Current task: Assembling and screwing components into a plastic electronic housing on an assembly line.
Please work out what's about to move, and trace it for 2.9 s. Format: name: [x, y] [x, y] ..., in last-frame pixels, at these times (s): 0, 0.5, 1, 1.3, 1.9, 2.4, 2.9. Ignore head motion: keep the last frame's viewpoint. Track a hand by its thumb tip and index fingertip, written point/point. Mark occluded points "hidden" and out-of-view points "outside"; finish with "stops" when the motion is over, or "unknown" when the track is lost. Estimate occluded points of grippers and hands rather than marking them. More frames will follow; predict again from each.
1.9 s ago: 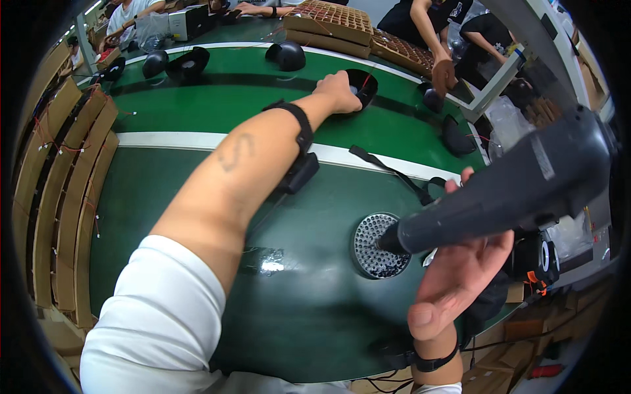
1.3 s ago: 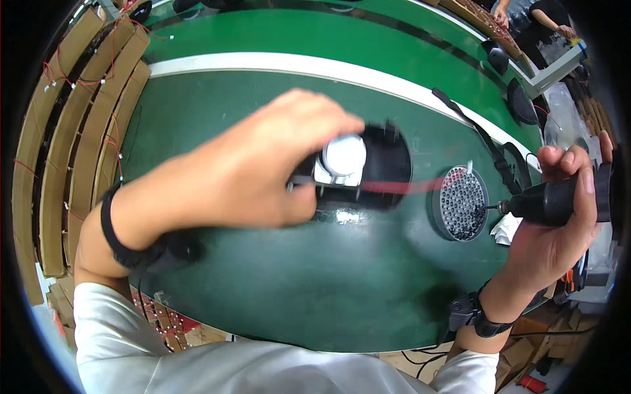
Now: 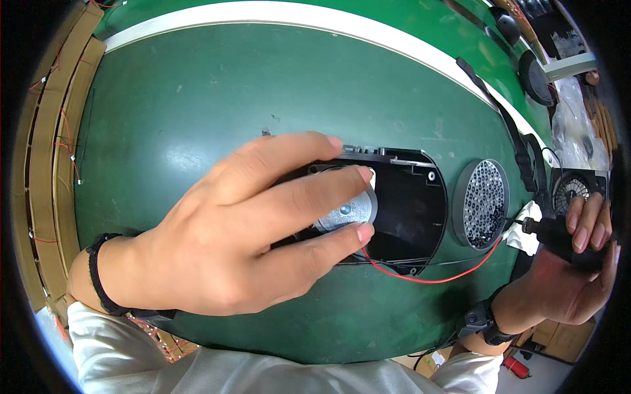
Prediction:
black electric screwdriver: [572, 241] [594, 233] stops
black plastic housing with speaker: [360, 209] [348, 219] [368, 225] [372, 218] stops
left hand: [303, 247]/[352, 227] [327, 259]/[377, 120] [331, 248]/[379, 145] [334, 256]/[376, 196] [340, 257]/[348, 217] [337, 257]/[346, 217] [334, 261]/[352, 212]

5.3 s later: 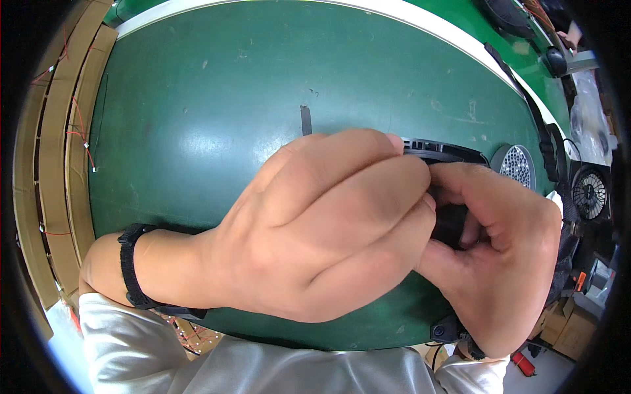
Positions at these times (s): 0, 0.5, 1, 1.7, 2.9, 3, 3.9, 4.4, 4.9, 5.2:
black electric screwdriver: hidden hidden hidden [592, 199] [584, 302] [581, 301] [546, 290] [540, 270] [602, 230] [590, 223]
black plastic housing with speaker: [419, 197] [408, 200] [397, 203] [350, 189] [395, 195] [397, 195] [400, 190] [387, 190] [356, 165] [355, 165]
left hand: [390, 257]/[410, 199] [374, 251]/[391, 200] [351, 253]/[413, 189] [314, 249]/[367, 202] [339, 244]/[370, 198] [339, 248]/[369, 200] [378, 223]/[382, 207] [364, 228]/[364, 216] [348, 272]/[346, 159] [327, 243]/[364, 167]

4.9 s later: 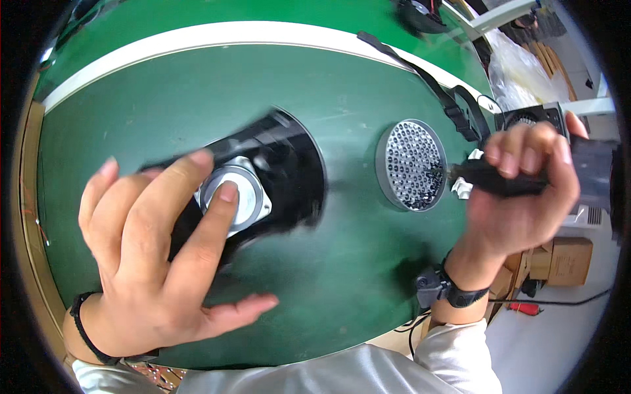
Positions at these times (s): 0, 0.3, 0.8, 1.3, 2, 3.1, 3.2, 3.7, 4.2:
black electric screwdriver: [547, 172] [529, 170] [515, 158] [556, 229] [409, 242] [596, 226] [582, 196] [574, 219] [576, 215]
black plastic housing with speaker: [237, 195] [240, 195] [238, 200] [260, 199] [258, 200] [243, 198] [222, 137] outside outside
black plastic housing with speaker: [422, 14] [422, 14] [422, 14] [422, 14] [422, 14] [422, 14] [422, 14] [422, 14] outside
left hand: [257, 294]/[210, 196] [232, 271]/[232, 197] [222, 266]/[226, 204] [233, 256]/[233, 226] [246, 253]/[235, 233] [246, 262]/[242, 222] [232, 205]/[232, 154] outside outside
right hand: [566, 159]/[560, 104] [531, 154]/[530, 103] [509, 139]/[510, 105] [589, 237]/[581, 254] [514, 251]/[457, 271] unknown

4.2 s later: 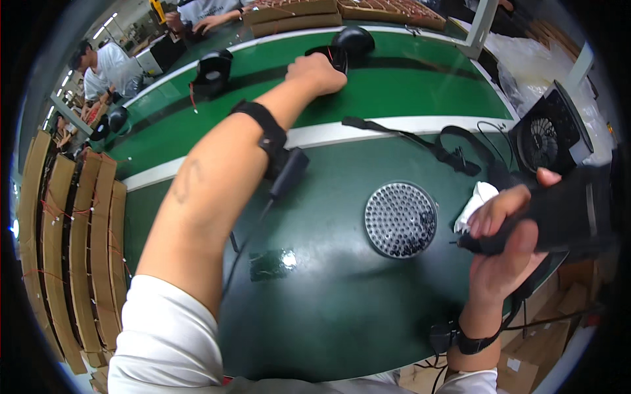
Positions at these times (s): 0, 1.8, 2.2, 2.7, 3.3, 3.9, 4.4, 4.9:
black electric screwdriver: [552, 217] hidden [498, 269] [415, 284] [318, 284] hidden hidden hidden
black plastic housing with speaker: [327, 65] [282, 272] [283, 270] [283, 270] [285, 270] [272, 265] [274, 268] [266, 271]
left hand: [341, 78]/[319, 73] [260, 301]/[266, 266] [263, 299]/[259, 271] [262, 301]/[252, 273] [260, 299]/[253, 272] [248, 289]/[252, 256] [253, 288]/[264, 259] [248, 287]/[255, 257]

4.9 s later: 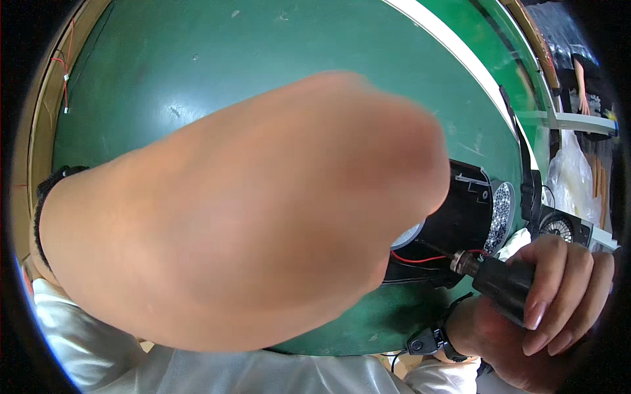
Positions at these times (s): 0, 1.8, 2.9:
black electric screwdriver: hidden [581, 310] [575, 258]
black plastic housing with speaker: [406, 219] [395, 216] [373, 204]
left hand: [399, 255]/[463, 213] [368, 223]/[402, 187] [335, 248]/[369, 168]

